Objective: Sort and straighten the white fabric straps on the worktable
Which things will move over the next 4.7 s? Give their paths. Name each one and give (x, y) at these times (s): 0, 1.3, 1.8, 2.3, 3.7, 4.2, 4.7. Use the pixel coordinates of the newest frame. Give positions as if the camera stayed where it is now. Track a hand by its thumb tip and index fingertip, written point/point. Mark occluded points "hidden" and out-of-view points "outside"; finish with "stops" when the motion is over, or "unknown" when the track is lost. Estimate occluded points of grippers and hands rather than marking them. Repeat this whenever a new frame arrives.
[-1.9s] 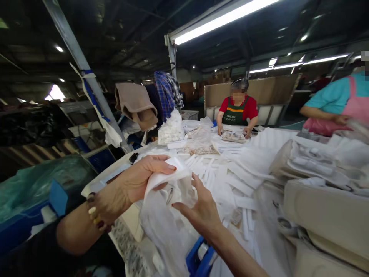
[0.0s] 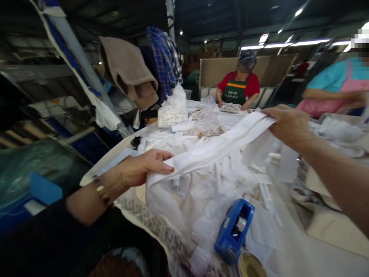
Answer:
bunch of white fabric straps: (199, 156) (209, 148) (212, 127) (200, 123) (179, 137) (188, 130) (193, 138)
left hand: (173, 175)/(180, 166) (192, 222)/(205, 202) (201, 178)/(213, 167) (175, 169)/(212, 145) unknown
right hand: (261, 120)/(256, 114) (227, 30)/(213, 39) (229, 40)/(223, 59) (241, 71)/(232, 86) (223, 148)/(218, 146) (218, 164)/(219, 167) (234, 158)/(233, 157)

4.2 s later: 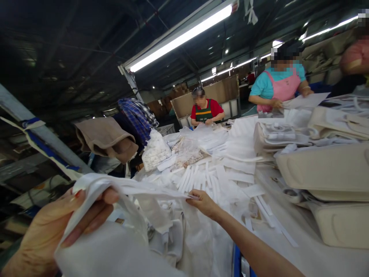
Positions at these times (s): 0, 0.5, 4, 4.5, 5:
bunch of white fabric straps: (127, 192) (134, 198) (167, 206) (163, 214) (145, 232)
left hand: (94, 196)/(104, 196) (102, 210)/(116, 202) (170, 221)/(190, 220) (144, 227)/(149, 236) (138, 227)/(129, 250)
right hand: (187, 201)/(190, 204) (201, 188)/(199, 189) (174, 153)/(172, 152) (190, 165)/(186, 164) (168, 236)/(162, 183)

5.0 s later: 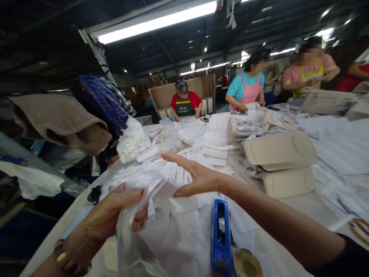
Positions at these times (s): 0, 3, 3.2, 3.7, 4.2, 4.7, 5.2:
bunch of white fabric straps: (153, 196) (196, 191) (189, 179) (169, 153) (174, 174) (172, 179) (167, 179)
right hand: (173, 199)/(161, 158) (209, 143)/(205, 146) (209, 139)/(203, 141) (191, 111)/(183, 114) (168, 120)/(160, 125) (168, 121)/(163, 124) (174, 123)/(165, 127)

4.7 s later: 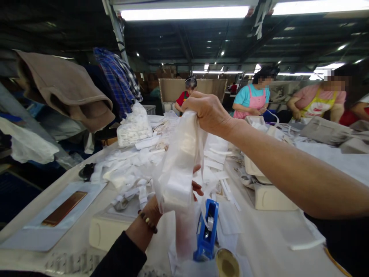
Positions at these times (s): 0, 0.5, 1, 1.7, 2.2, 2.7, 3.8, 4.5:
bunch of white fabric straps: (180, 169) (175, 168) (167, 180) (187, 187) (187, 211) (184, 206) (168, 217) (173, 223)
right hand: (190, 112)/(183, 114) (193, 116)/(183, 117) (213, 141)/(206, 142) (220, 148)/(213, 148) (208, 174)/(202, 175) (206, 176)/(201, 176) (176, 234)/(165, 258) (163, 232)/(161, 238)

